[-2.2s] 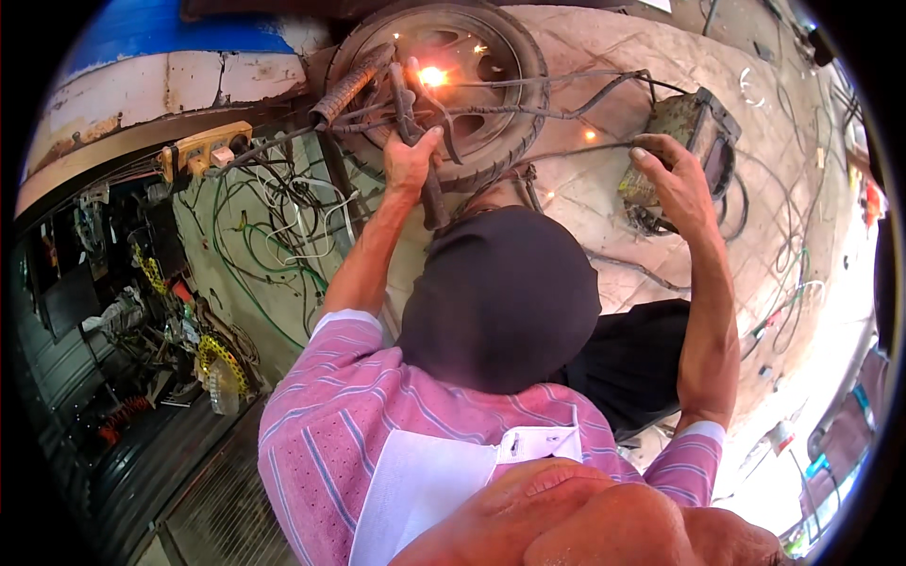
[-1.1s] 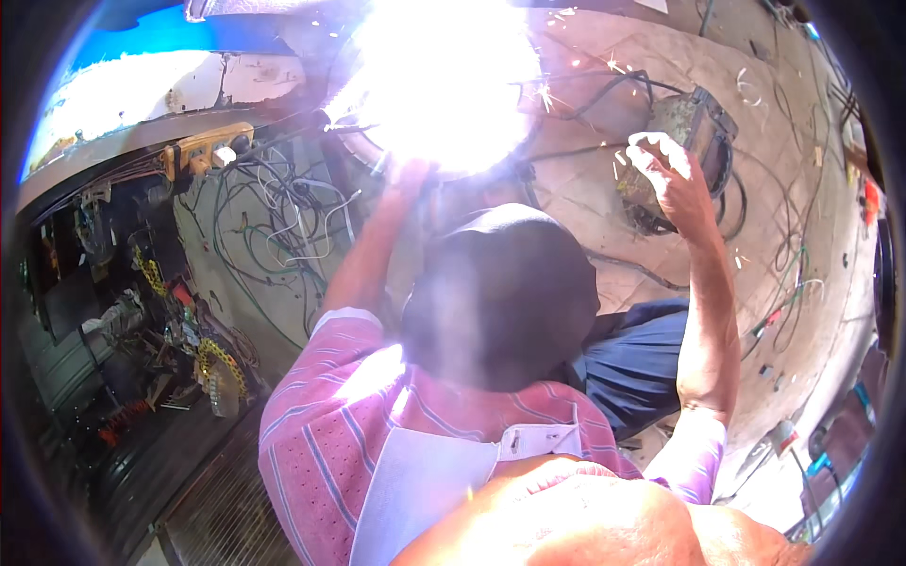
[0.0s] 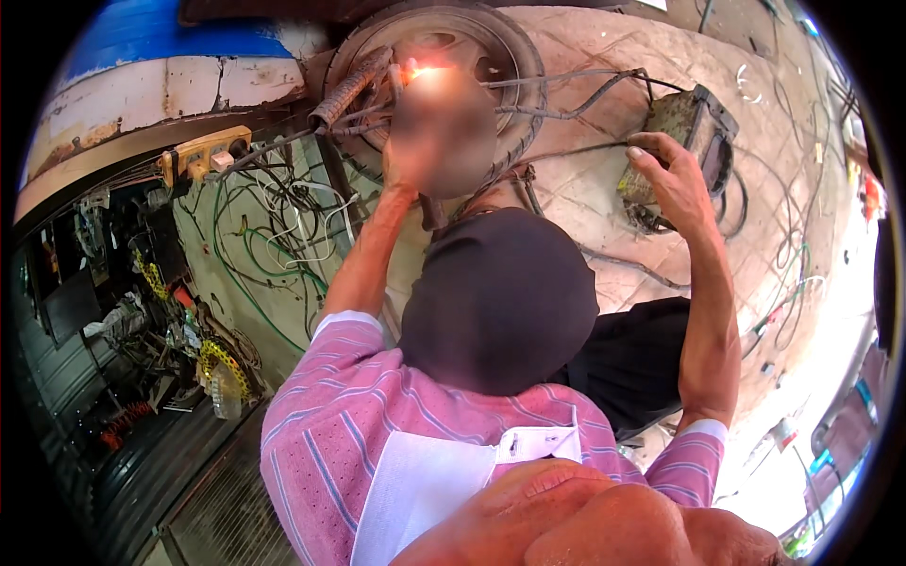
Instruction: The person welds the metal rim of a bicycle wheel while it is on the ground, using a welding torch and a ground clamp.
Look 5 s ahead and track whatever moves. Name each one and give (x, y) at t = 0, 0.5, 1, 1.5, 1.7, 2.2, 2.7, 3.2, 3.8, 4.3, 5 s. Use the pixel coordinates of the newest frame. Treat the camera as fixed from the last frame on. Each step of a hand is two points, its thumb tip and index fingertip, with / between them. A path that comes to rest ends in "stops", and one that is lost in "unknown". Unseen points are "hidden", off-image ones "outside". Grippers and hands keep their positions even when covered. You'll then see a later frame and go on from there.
left hand: (434, 130)/(431, 128) (435, 128)/(433, 132) (430, 139)/(434, 146) (431, 142)/(432, 137) (435, 134)/(433, 136) (434, 133)/(432, 131) (433, 134)/(431, 131) (432, 145)/(430, 148) (436, 131)/(433, 133) (436, 128)/(433, 130) (429, 128)/(428, 142)

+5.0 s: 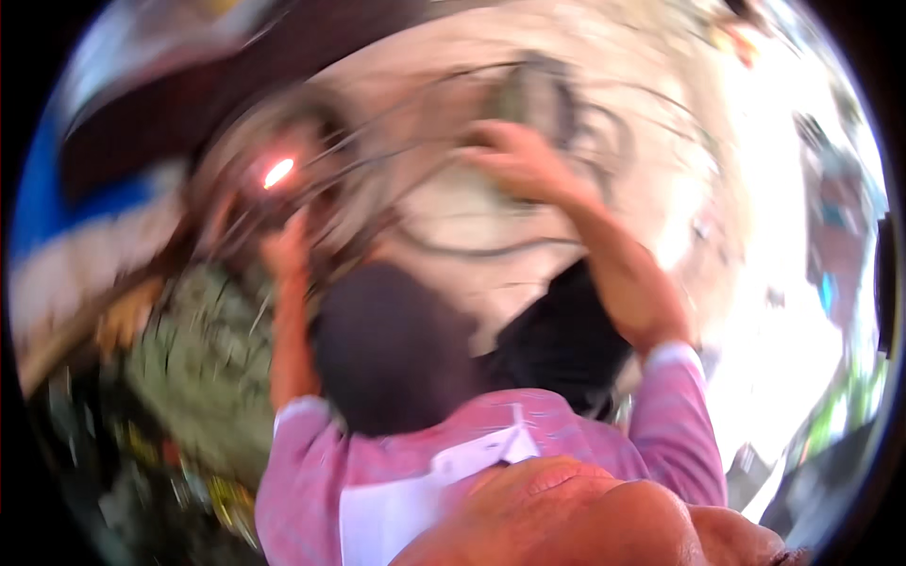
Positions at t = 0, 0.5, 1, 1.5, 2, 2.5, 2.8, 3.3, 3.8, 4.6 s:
welding electrode holder: (287, 226) (283, 253) (276, 217) (277, 222) (286, 219) (286, 229) (291, 230) (291, 221) (287, 221) (295, 229)
black welding cable: (418, 184) (416, 184) (384, 164) (388, 162) (406, 164) (415, 181) (420, 181) (420, 180) (422, 191) (419, 181)
left hand: (306, 208)/(311, 220) (288, 216)/(292, 222) (287, 213)/(289, 217) (288, 212)/(286, 211) (296, 215)/(295, 213) (298, 219)/(300, 223) (303, 220)/(305, 222) (304, 214)/(304, 218) (298, 214)/(299, 217) (306, 216)/(305, 220)
right hand: (473, 154)/(474, 143) (454, 153)/(456, 148) (451, 153)/(455, 144) (455, 151)/(457, 140) (465, 157)/(468, 148) (477, 147)/(475, 139) (477, 152)/(476, 142) (473, 148)/(472, 139) (465, 152)/(465, 142) (476, 146)/(474, 135)

